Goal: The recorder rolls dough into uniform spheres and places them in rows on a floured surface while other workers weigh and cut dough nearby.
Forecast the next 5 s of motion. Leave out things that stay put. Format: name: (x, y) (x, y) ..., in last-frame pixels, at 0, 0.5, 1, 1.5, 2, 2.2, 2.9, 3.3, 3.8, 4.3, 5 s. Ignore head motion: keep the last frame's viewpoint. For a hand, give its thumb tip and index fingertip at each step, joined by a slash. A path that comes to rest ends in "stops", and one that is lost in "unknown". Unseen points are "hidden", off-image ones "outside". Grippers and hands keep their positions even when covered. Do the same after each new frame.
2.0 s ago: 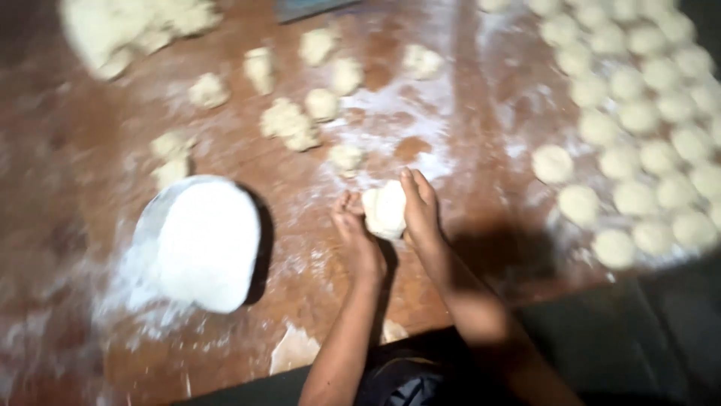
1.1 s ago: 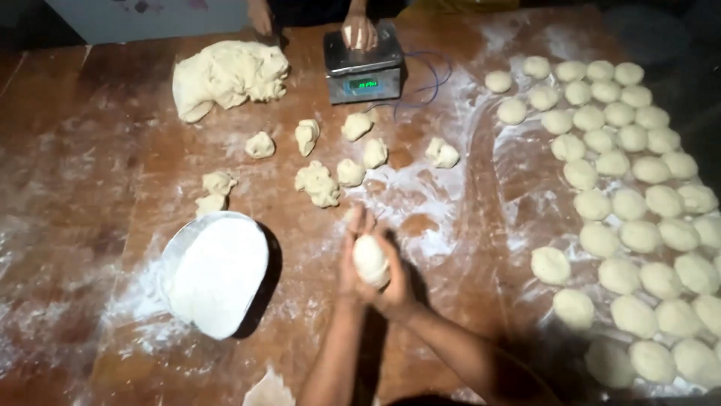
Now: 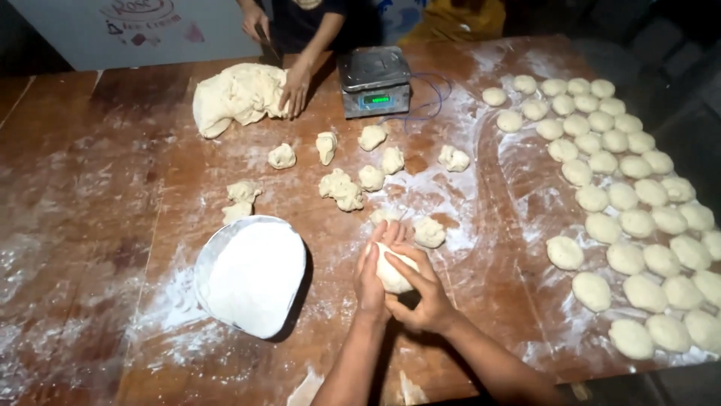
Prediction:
dough ball: (395, 270) (378, 264) (357, 263) (351, 281) (382, 270) (407, 264) (419, 284) (424, 293) (493, 280) (530, 220) (557, 214)
dough ball: (429, 232) (429, 232) (429, 232) (429, 232) (429, 232) (429, 232) (429, 232) (429, 232) (429, 232) (425, 227) (465, 244)
left hand: (372, 243)/(384, 221) (368, 252)/(387, 242) (345, 244)/(371, 225) (351, 251)/(355, 220) (364, 251)/(392, 240) (383, 256)/(409, 245) (357, 295)/(344, 278) (395, 296)/(379, 284) (468, 267)/(477, 273) (437, 229)/(420, 213) (448, 242)/(445, 243)
right hand: (390, 295)/(387, 257) (372, 258)/(382, 233) (335, 277)/(347, 246) (334, 294)/(340, 256) (367, 279)/(394, 237) (386, 274)/(395, 253) (403, 294)/(405, 261) (414, 277)/(421, 275) (497, 266)/(491, 268) (519, 200)/(519, 209) (482, 229)/(474, 229)

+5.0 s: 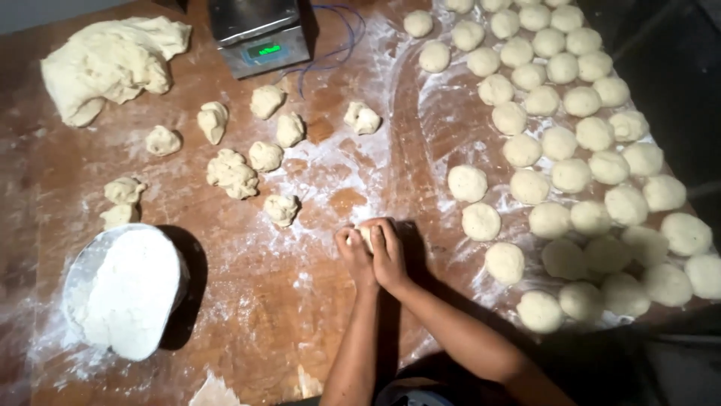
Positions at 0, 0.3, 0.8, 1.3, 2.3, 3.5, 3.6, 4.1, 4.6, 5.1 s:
dough ball: (365, 236) (348, 272) (299, 271) (273, 294) (269, 346) (370, 243) (375, 264) (389, 258) (381, 255) (374, 251)
left hand: (353, 232)/(354, 230) (318, 247)/(336, 249) (275, 275)/(282, 263) (228, 288)/(255, 274) (225, 346)/(236, 300) (341, 240)/(359, 213) (348, 243)/(343, 215) (291, 306)/(268, 303) (299, 310)/(280, 302) (358, 244)/(352, 235)
right hand: (373, 225)/(369, 222) (342, 232)/(339, 247) (296, 252)/(300, 262) (263, 291)/(277, 260) (282, 379)/(267, 351) (352, 284)/(339, 240) (355, 277)/(342, 241) (374, 270)/(367, 233) (356, 271)/(340, 238) (381, 232)/(372, 238)

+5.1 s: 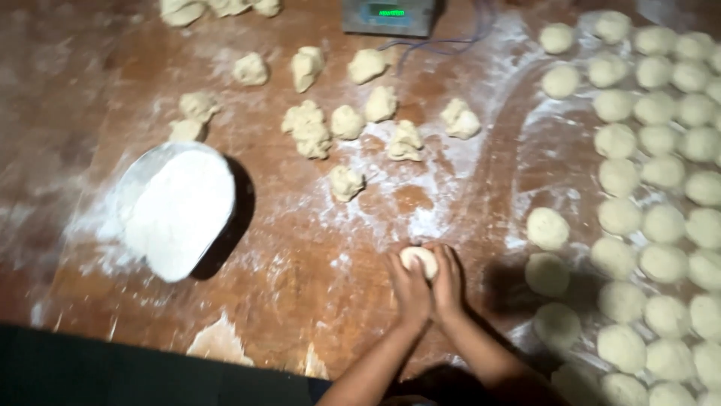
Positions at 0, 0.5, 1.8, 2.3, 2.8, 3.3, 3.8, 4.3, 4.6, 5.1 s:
dough ball: (418, 262) (462, 248) (571, 198) stops
dough ball: (347, 183) (347, 183) (413, 266) (392, 283) (406, 282) (358, 279) (389, 285) (377, 280) (382, 270) (385, 281)
left hand: (419, 256)/(412, 242) (444, 229)/(448, 232) (403, 264)/(402, 252) (357, 264)/(374, 256) (366, 286)/(361, 268) (319, 272)/(336, 261) (360, 276)/(373, 270) (345, 262)/(372, 254) (357, 249)/(384, 242) (364, 256)/(389, 257)
right hand: (439, 249)/(425, 250) (468, 216)/(460, 220) (423, 269)/(421, 253) (403, 264)/(396, 242) (413, 254)/(417, 262) (384, 273)/(386, 242) (401, 252)/(396, 262) (434, 266)/(423, 255) (515, 304)/(522, 307) outside

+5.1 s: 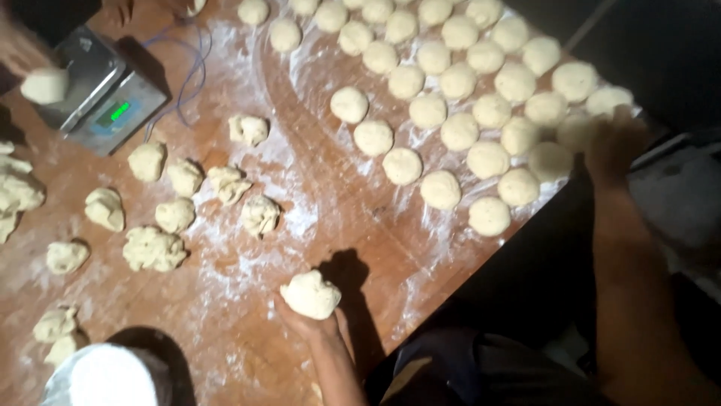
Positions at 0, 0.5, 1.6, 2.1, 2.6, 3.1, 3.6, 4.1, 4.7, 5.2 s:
dough ball: (311, 294) (321, 293) (299, 319) (280, 310) (287, 329) (248, 307) (270, 335) (274, 325) (291, 329) (311, 326)
left hand: (273, 299)/(291, 279) (281, 293)/(297, 277) (281, 307)/(310, 286) (257, 309)/(274, 285) (259, 289)/(291, 266) (259, 296)/(260, 254) (263, 284)/(263, 247) (247, 314)/(256, 269) (283, 288)/(277, 265) outside
right hand: (589, 112)/(596, 114) (541, 177)/(549, 171) (293, 309)/(295, 295) (277, 284)/(291, 278) (291, 335)/(275, 306) (256, 306)/(247, 248) (288, 326)/(265, 295) (289, 327)/(263, 301) (293, 327)/(272, 312) (293, 323)/(268, 300)

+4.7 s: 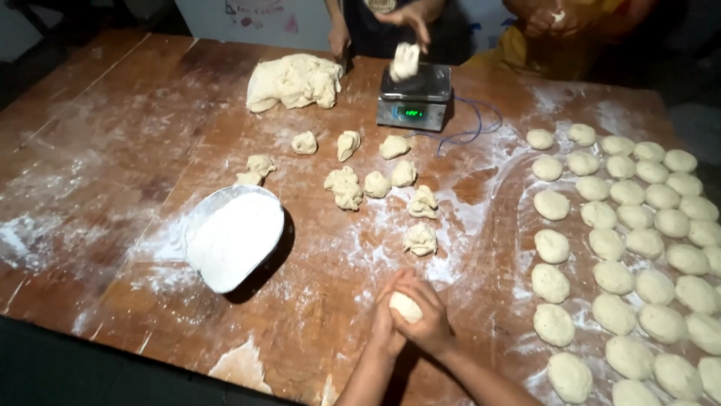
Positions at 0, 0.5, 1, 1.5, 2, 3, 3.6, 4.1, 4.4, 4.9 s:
dough ball: (406, 307) (407, 327) (409, 317) (412, 307) (422, 319) (497, 393) outside stops
rough dough piece: (404, 61) (404, 61) (404, 61) (404, 61) (404, 61) (404, 61) (407, 254) (455, 341) (449, 314) (459, 330)
left hand: (393, 283)/(404, 266) (277, 327)/(251, 318) (275, 317)/(248, 311) (388, 313)/(367, 293) (402, 286)/(414, 295) (483, 376)/(472, 347) (394, 265)/(384, 243) (443, 354)/(439, 341) (433, 330)/(426, 304) (415, 307)/(429, 315)
right hand: (392, 309)/(396, 285) (374, 309)/(375, 278) (375, 318)/(382, 280) (427, 271)/(424, 269) (425, 298)/(427, 284) (493, 391)/(502, 371) outside/(512, 374) (453, 327)/(448, 319) (452, 300)/(452, 295) (434, 317)/(441, 322)

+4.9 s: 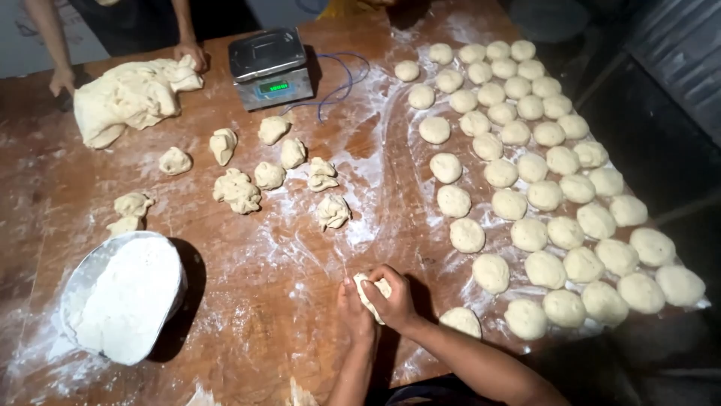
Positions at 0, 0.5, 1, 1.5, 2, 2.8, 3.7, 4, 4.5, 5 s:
rough dough piece: (373, 295) (370, 278) (377, 267) (377, 265) (378, 264) (380, 258) (381, 252) (382, 243) (383, 256) (383, 256)
dough ball: (421, 96) (421, 96) (421, 96) (421, 96) (421, 96) (415, 73) (409, 71) stops
dough ball: (407, 70) (407, 70) (407, 70) (407, 70) (407, 70) (407, 70) (407, 70) (407, 64) (408, 55) (419, 82)
left hand: (347, 281)/(364, 281) (355, 263)/(364, 268) (371, 256)/(372, 256) (371, 255)/(371, 255) (373, 253)/(372, 252) (376, 250)/(375, 249) (377, 245)/(376, 243) (381, 241)/(378, 242) (379, 249)/(377, 248) (381, 249)/(380, 248)
right hand: (364, 284)/(372, 285) (375, 268)/(376, 262) (431, 172)/(422, 159) (434, 183)/(419, 170) (420, 135)/(419, 109) (417, 100)/(418, 72) (424, 84)/(430, 79) (414, 76)/(418, 71) (411, 67)/(413, 48) (425, 88)/(424, 76)

